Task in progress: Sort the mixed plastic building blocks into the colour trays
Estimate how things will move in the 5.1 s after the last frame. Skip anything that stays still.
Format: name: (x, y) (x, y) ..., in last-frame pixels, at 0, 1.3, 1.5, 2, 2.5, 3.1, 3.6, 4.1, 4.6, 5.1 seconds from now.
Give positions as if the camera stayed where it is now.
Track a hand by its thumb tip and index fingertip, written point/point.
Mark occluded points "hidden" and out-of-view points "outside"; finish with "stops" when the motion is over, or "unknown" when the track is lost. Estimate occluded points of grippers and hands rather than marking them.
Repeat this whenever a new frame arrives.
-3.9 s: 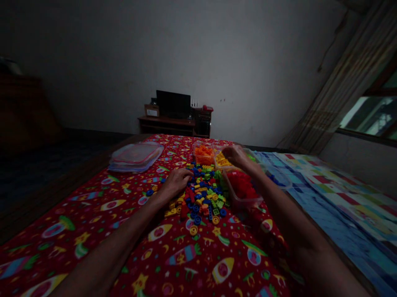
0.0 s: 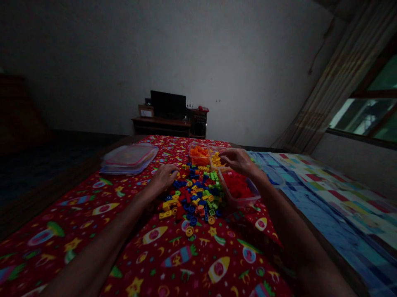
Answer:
small blue block: hidden hidden hidden hidden hidden (190, 170) (252, 153) hidden hidden hidden
left hand: (177, 172)/(180, 173) (171, 189)/(177, 185) (171, 185)/(174, 181) (174, 175)/(175, 174) (155, 190)/(158, 186) (190, 179)/(191, 171) (180, 166)/(181, 163) (160, 185)/(162, 178) (155, 194)/(162, 188) (159, 193)/(166, 188)
right hand: (221, 158)/(217, 159) (187, 193)/(184, 188) (194, 182)/(195, 179) (194, 186)/(188, 182) (192, 183)/(192, 185) (188, 172)/(186, 177) (244, 151)/(242, 153) (240, 155)/(238, 156) (189, 213)/(187, 211) (193, 210)/(187, 209)

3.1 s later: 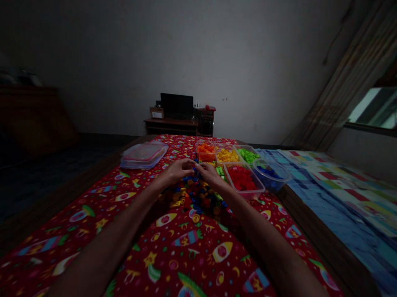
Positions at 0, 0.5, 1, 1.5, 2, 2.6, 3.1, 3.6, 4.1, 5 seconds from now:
small blue block: (196, 164) (255, 148) hidden hidden hidden hidden hidden hidden hidden hidden
small blue block: hidden hidden hidden hidden hidden hidden hidden (193, 173) (272, 155) hidden
left hand: (196, 172)/(197, 166) (186, 160)/(188, 157) (169, 177)/(171, 172) (166, 185)/(172, 181) (169, 185)/(175, 180) (185, 177)/(187, 173) (190, 175)/(190, 172) (191, 171)/(193, 166) (179, 208)/(188, 195) (179, 190)/(182, 185)
right hand: (194, 166)/(193, 171) (247, 146)/(246, 148) (243, 150)/(241, 151) (195, 202)/(193, 200) (199, 200)/(193, 200) (202, 176)/(194, 172) (195, 179)/(191, 174) (194, 178)/(189, 173) (268, 158)/(267, 155) (193, 187)/(190, 188)

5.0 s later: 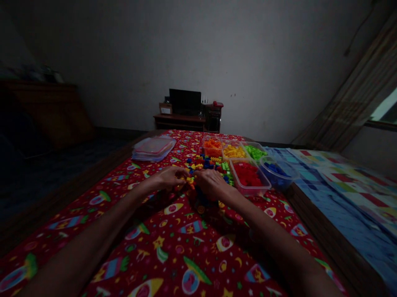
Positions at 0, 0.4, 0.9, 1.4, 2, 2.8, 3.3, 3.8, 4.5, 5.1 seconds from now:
left hand: (186, 182)/(188, 178) (187, 182)/(193, 171) (189, 184)/(197, 172) (192, 178)/(194, 175) (192, 176)/(194, 168) (177, 166)/(180, 165) (178, 175)/(181, 171) (180, 174)/(183, 172) (163, 188)/(166, 185) (187, 177)/(183, 183)
right hand: (199, 180)/(196, 180) (193, 188)/(192, 182) (194, 186)/(189, 173) (203, 182)/(198, 176) (200, 180)/(197, 177) (226, 144)/(227, 147) (218, 156)/(216, 158) (198, 180)/(195, 181) (202, 180)/(195, 179) (188, 179)/(183, 176)

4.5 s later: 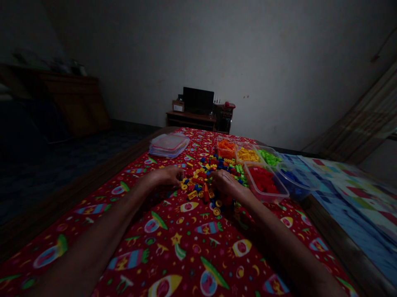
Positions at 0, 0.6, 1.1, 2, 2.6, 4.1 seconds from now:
left hand: (178, 185)/(181, 182) (205, 176)/(199, 182) (197, 170)/(191, 177) (188, 178)/(192, 176) (190, 191)/(193, 192) (206, 175)/(201, 178)
right hand: (216, 181)/(210, 179) (205, 178)/(201, 175) unknown

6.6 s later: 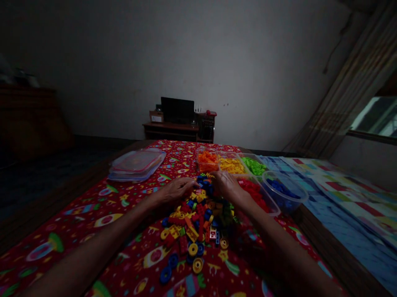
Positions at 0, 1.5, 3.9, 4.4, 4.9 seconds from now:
right hand: (214, 180)/(211, 180) (206, 183)/(209, 181) (213, 176)/(211, 178) (214, 173)/(212, 173) (214, 178)/(214, 181)

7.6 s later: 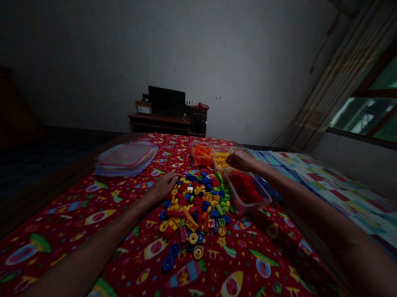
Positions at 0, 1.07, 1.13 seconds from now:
green block: (219, 177) (215, 164) (220, 161)
right hand: (231, 163)/(227, 166) (221, 166)/(221, 168) (224, 162)/(225, 165)

